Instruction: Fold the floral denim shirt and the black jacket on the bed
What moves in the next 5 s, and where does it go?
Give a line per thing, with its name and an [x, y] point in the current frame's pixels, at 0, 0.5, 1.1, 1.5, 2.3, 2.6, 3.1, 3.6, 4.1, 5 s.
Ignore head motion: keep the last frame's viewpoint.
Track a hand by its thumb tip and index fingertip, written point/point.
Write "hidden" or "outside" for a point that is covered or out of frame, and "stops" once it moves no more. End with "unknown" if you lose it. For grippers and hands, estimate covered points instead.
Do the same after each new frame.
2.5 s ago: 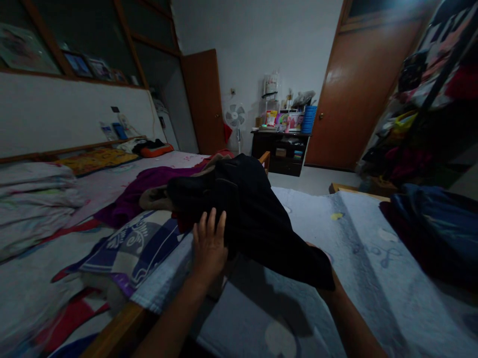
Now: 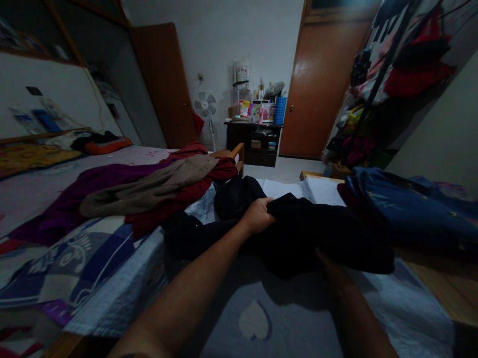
black jacket: [288, 231] [316, 221] [263, 251] [261, 251] [277, 229] [274, 243] [268, 238] [274, 236] [273, 247] [274, 252]
left hand: [285, 219]/[284, 212] [280, 186]/[286, 188] [252, 203]/[258, 205] [238, 233]/[235, 220] [219, 197]/[216, 179] [244, 207]/[243, 191] [271, 279]/[282, 244] [254, 239]/[264, 229] [276, 277]/[291, 277] [232, 205]/[230, 188]

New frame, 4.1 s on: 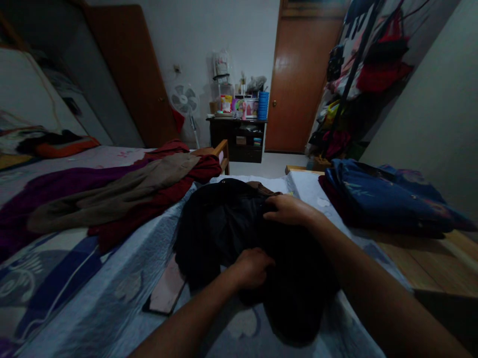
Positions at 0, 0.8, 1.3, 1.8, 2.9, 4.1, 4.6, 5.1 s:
black jacket: [258, 244] [260, 248] [258, 243] [260, 235] [268, 236] [261, 244] [264, 242] [258, 235]
left hand: [262, 273]/[277, 270] [216, 205]/[213, 187] [206, 188]/[206, 188] [213, 187]/[207, 181] [199, 210]/[204, 211] [258, 191]/[258, 188] [255, 189]/[249, 180] [226, 173]/[228, 172]
right hand: [266, 215]/[265, 209] [282, 212]/[286, 205] [287, 189]/[283, 187] [289, 182]/[288, 180] [309, 194]/[303, 190] unknown

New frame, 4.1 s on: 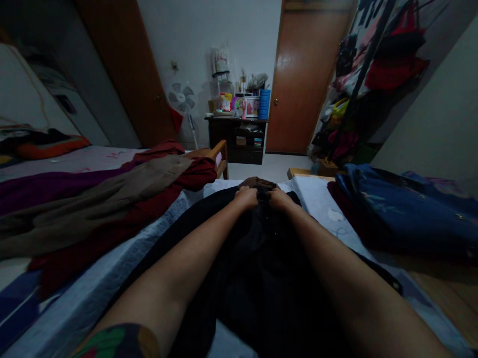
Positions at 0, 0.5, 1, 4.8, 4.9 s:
black jacket: [261, 268] [265, 264] [258, 255] [266, 257] [265, 257]
left hand: [258, 202]/[258, 198] [256, 197]/[248, 187] [221, 180]/[224, 179] [197, 185]/[198, 175] [198, 185]/[198, 176]

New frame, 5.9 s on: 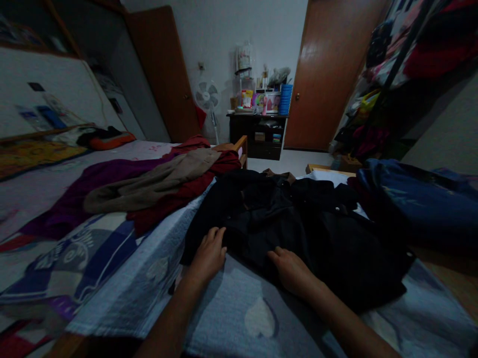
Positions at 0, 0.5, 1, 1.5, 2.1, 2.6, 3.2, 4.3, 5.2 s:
black jacket: [291, 229] [285, 232] [286, 239] [290, 238] [291, 236] [291, 236] [293, 242] [290, 240] [287, 253]
left hand: [223, 247]/[225, 230] [203, 229]/[210, 213] [205, 192]/[205, 190] [272, 272]/[289, 258] [228, 256]/[229, 232] [250, 269]/[255, 248] [199, 250]/[214, 238] [196, 241]/[201, 227] [192, 272]/[196, 265]
right hand: [282, 266]/[269, 262] [270, 274]/[259, 268] [285, 278]/[277, 285] [295, 250]/[285, 235] [261, 254]/[259, 248] [311, 237]/[314, 234] [306, 252]/[302, 230] [295, 313]/[272, 270] [302, 332]/[288, 332]

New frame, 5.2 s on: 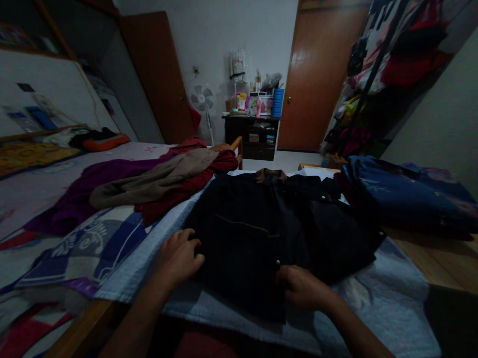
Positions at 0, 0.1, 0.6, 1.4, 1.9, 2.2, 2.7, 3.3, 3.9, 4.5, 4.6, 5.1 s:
black jacket: [280, 234] [279, 234] [272, 237] [271, 230] [275, 229] [274, 229] [274, 230] [273, 226] stops
dark red garment: [187, 186] [187, 186] [187, 186] [187, 186] [212, 152] [211, 153] [187, 185] stops
left hand: [199, 252]/[201, 248] [209, 240]/[209, 232] [213, 198]/[220, 187] [233, 180]/[235, 180] [221, 164]/[222, 162] [223, 164]/[217, 161] [245, 183]/[245, 178] [243, 179]/[243, 178] [236, 170]/[235, 167] [258, 185]/[254, 180] [257, 185]/[253, 179] [251, 182]/[247, 178]
right hand: [293, 294]/[282, 296] [292, 295]/[286, 299] [259, 210]/[255, 205] [258, 201]/[263, 194] [258, 201]/[263, 194] [258, 201]/[263, 194] [258, 201]/[263, 194] [271, 197]/[270, 194] [269, 194]/[269, 186] [263, 202]/[261, 195] stops

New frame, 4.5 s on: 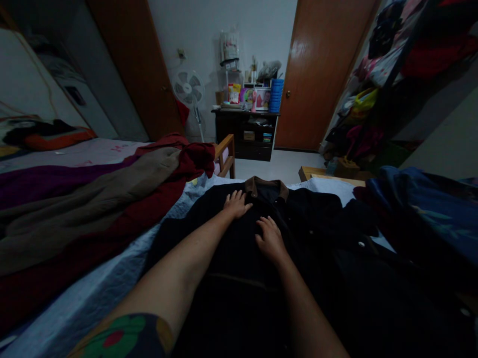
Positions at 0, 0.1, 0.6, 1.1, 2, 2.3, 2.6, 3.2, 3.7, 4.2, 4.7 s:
black jacket: [275, 268] [275, 268] [274, 267] [275, 277] [274, 294] [276, 292] [278, 295] [280, 304] [281, 312] [283, 314] [286, 318]
left hand: [252, 204]/[247, 195] [251, 204]/[245, 194] [242, 200]/[237, 192] [231, 232]/[219, 218] [217, 265]/[215, 247] [215, 308]/[210, 268] [223, 348]/[226, 303] outside outside/[280, 355] outside outside
right hand: [259, 235]/[257, 222] [259, 236]/[257, 222] [255, 236]/[254, 223] [254, 236]/[255, 223] [261, 327]/[261, 288] [267, 340]/[264, 302] [270, 356]/[266, 315] outside outside outside outside

